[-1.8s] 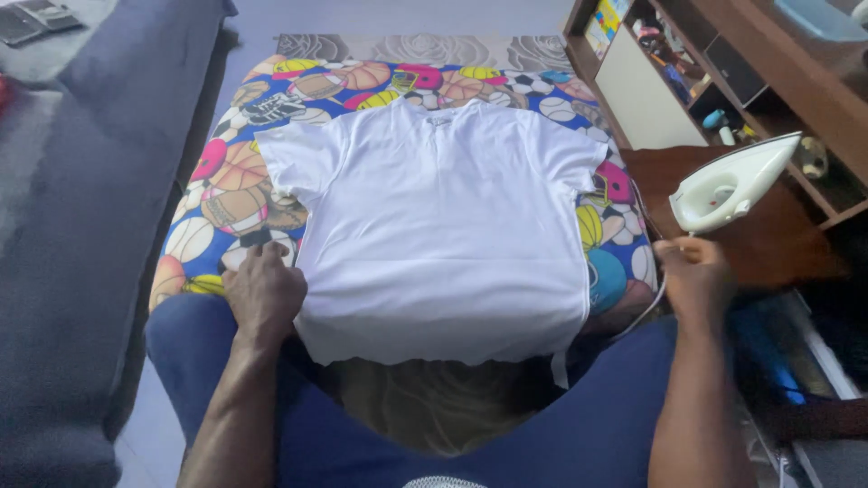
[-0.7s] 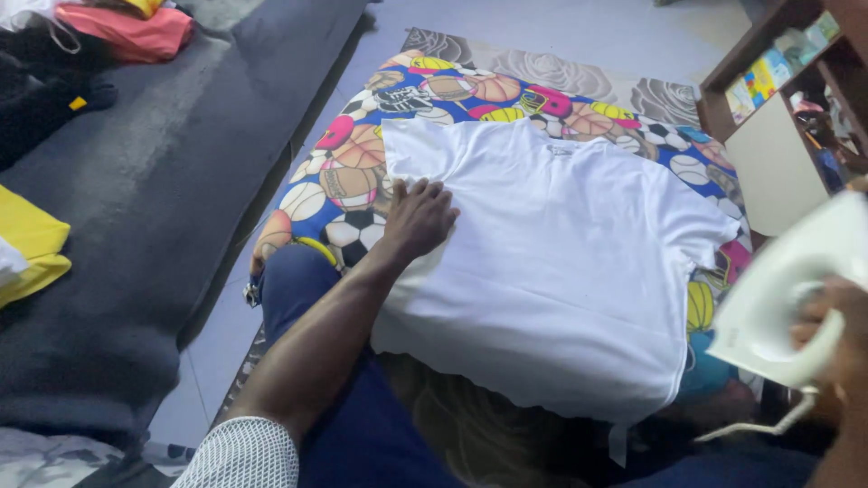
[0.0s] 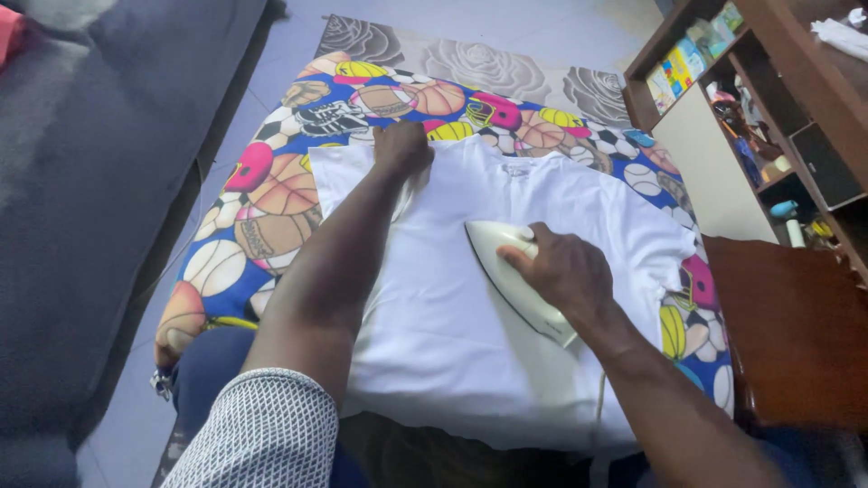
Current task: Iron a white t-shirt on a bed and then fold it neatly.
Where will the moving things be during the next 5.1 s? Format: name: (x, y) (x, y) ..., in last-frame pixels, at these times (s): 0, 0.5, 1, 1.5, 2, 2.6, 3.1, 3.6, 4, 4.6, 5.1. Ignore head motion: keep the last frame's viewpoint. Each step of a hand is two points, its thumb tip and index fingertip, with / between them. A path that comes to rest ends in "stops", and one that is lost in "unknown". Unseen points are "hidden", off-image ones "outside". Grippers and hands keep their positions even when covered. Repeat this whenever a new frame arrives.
white clothes iron: (519, 281) (527, 230) (505, 164) (493, 155) (499, 154) (594, 210) (597, 205) (615, 238) (620, 228) (616, 209) (609, 346)
white t-shirt: (495, 285) (504, 278) (492, 273) (489, 269) (494, 271) (495, 277) (498, 269) (512, 276) stops
left hand: (425, 145)/(417, 140) (423, 139)/(413, 141) (415, 135)/(409, 134) (412, 130)/(407, 133) (416, 134)/(410, 139) (413, 134)/(405, 135) (415, 132)/(406, 133) (522, 206)/(520, 177) (497, 289)/(483, 228) (530, 361)/(527, 298) (525, 332)/(524, 295)
right hand: (500, 249)/(533, 236) (496, 220)/(522, 190) (479, 156)/(506, 125) (468, 146)/(496, 117) (476, 154)/(502, 128) (568, 195)/(595, 174) (571, 181)/(601, 188) (605, 196)/(629, 196) (615, 186)/(621, 196) (607, 164)/(623, 181) (601, 296)/(600, 269)

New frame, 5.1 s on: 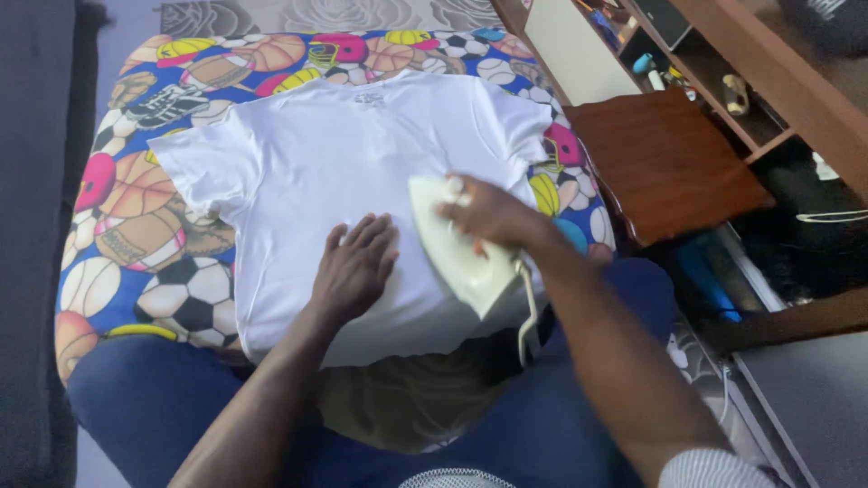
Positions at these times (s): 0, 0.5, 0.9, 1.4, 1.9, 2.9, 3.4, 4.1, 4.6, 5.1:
white clothes iron: (462, 244) (502, 280) (516, 269) (522, 227) (449, 231) (443, 191) (440, 140) (484, 195) (512, 239) (424, 262)
left hand: (396, 258)/(391, 228) (469, 168)/(474, 148) (484, 115)/(488, 87) (479, 93)/(482, 77) (357, 242)/(334, 200) (345, 231)/(314, 192) (346, 234)/(316, 193) (351, 227)/(315, 188) (352, 228)/(318, 188) (323, 213)/(293, 181)
right hand: (442, 203)/(445, 183) (480, 254)/(494, 216) (496, 253)/(510, 216) (511, 198)/(534, 170) (434, 201)/(450, 168) (421, 150)/(438, 153) (421, 108)/(444, 116) (459, 160)/(480, 143) (489, 205)/(511, 180) (399, 228)/(409, 201)

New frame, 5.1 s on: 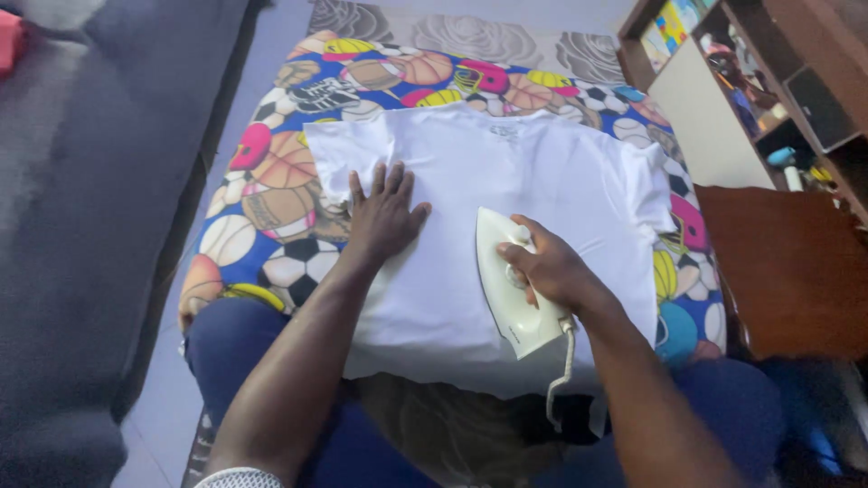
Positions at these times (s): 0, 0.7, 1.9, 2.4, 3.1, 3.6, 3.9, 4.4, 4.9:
white clothes iron: (518, 281) (450, 179) (480, 166) (454, 183) (434, 216) (404, 249) (390, 254) (385, 267) (440, 308)
white t-shirt: (495, 247) (495, 247) (499, 241) (508, 237) (516, 239) (518, 237) (516, 234) (499, 240) (499, 240)
left hand: (428, 209)/(407, 172) (383, 126)/(381, 105) (386, 117)/(382, 122) (387, 110)/(385, 110) (366, 238)/(362, 244) (362, 232)/(356, 238) (344, 202)/(336, 208) (321, 168)/(337, 182) (387, 194)/(389, 181)
right hand: (506, 241)/(515, 218) (438, 127)/(447, 138) (458, 123)/(475, 139) (435, 131)/(447, 146) (423, 147)/(429, 159) (393, 190)/(401, 189) (373, 191)/(393, 189) (358, 220)/(380, 207) (408, 276)/(406, 243)

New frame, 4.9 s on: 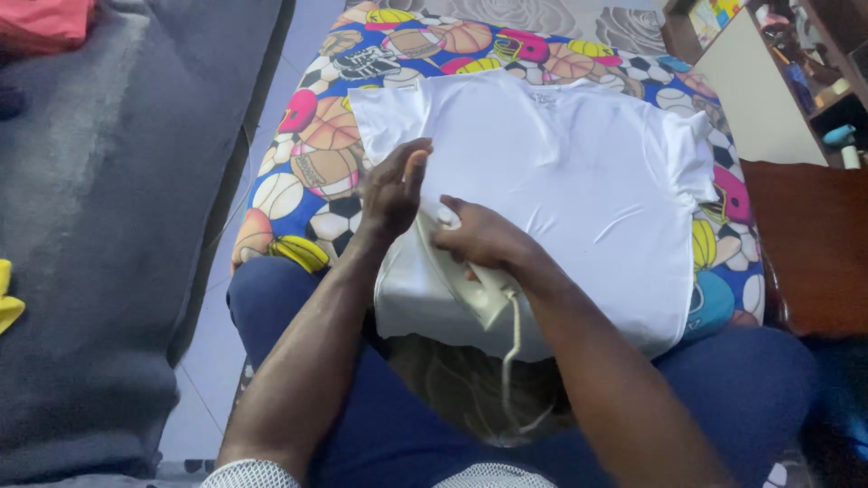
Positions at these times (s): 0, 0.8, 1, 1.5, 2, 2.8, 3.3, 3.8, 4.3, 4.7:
white clothes iron: (464, 264) (547, 251) (551, 196) (548, 275) (567, 239) (530, 116) (552, 130) (603, 180) (600, 131) (606, 131)
left hand: (417, 149)/(420, 138) (466, 186)/(459, 156) (468, 186)/(457, 152) (464, 184)/(457, 150) (463, 192)/(456, 157) (474, 196)/(454, 154) stops
right hand: (434, 230)/(434, 202) (527, 248)/(541, 213) (527, 186)/(552, 157) (544, 287)/(541, 247) (554, 237)/(563, 201) (512, 113)/(531, 78) (532, 126)/(550, 109) (580, 160)/(608, 146) (580, 110)/(612, 93) (584, 111)/(613, 92)

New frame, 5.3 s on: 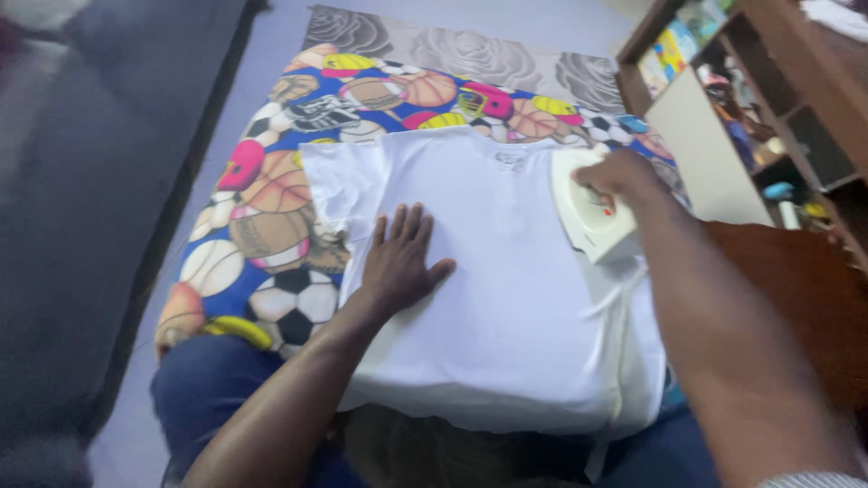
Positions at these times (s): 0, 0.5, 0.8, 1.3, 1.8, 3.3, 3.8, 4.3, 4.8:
white clothes iron: (593, 203) (496, 268) (463, 209) (451, 193) (396, 178) (392, 193) (396, 212) (412, 228) (398, 226)
left hand: (451, 264)/(426, 216) (336, 168)/(310, 171) (320, 152)/(307, 151) (305, 148)/(294, 149) (348, 194)/(337, 207) (333, 160)/(329, 164) (318, 162)/(316, 157) (333, 172)/(317, 170) (314, 160)/(307, 162)
right hand: (574, 180)/(607, 199) (474, 246)/(491, 243) (445, 167)/(459, 177) (423, 157)/(441, 159) (359, 144)/(375, 147) (360, 147)/(377, 161) (357, 174)/(374, 188) (387, 223)/(374, 205) (367, 228)/(364, 203)

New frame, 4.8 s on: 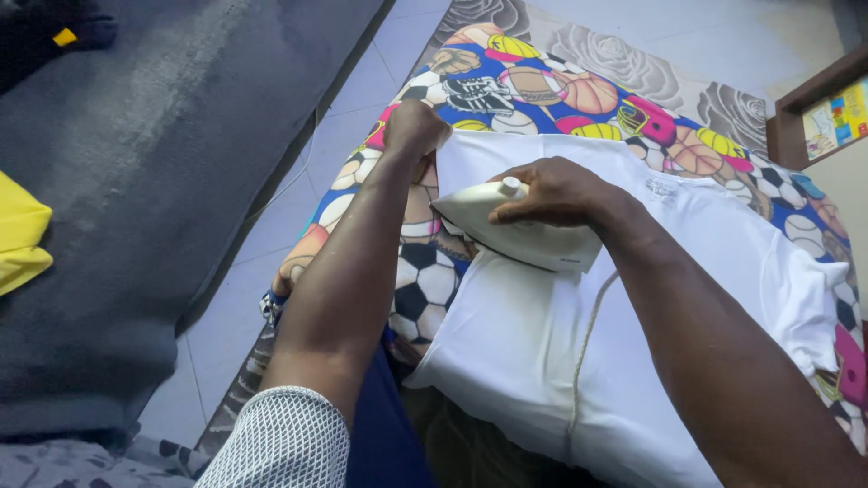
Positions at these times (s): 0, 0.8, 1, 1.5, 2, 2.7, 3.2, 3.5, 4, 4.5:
white clothes iron: (519, 225) (504, 215) (507, 166) (541, 245) (595, 201) (623, 329) (740, 270) (674, 233) (680, 224) (700, 293)
white t-shirt: (610, 309) (610, 300) (610, 300) (610, 300) (610, 300) (604, 316) (532, 284) (534, 288) (510, 276) (512, 277)
left hand: (442, 130)/(432, 129) (416, 65)/(416, 57) (418, 58)/(417, 51) (503, 134)/(507, 105) (513, 176)/(496, 132) (451, 109)/(438, 110) (390, 116)/(366, 121) (558, 239)/(539, 233) (715, 329)/(704, 318) (686, 368)/(695, 348)
right hand: (491, 219)/(487, 190) (476, 209)/(487, 181) (483, 150)/(504, 129) (516, 220)/(539, 201) (578, 162)/(606, 176) (614, 309)/(634, 296) (723, 258)/(744, 245) (661, 222)/(681, 192) (668, 217)/(681, 194) (684, 289)/(691, 259)

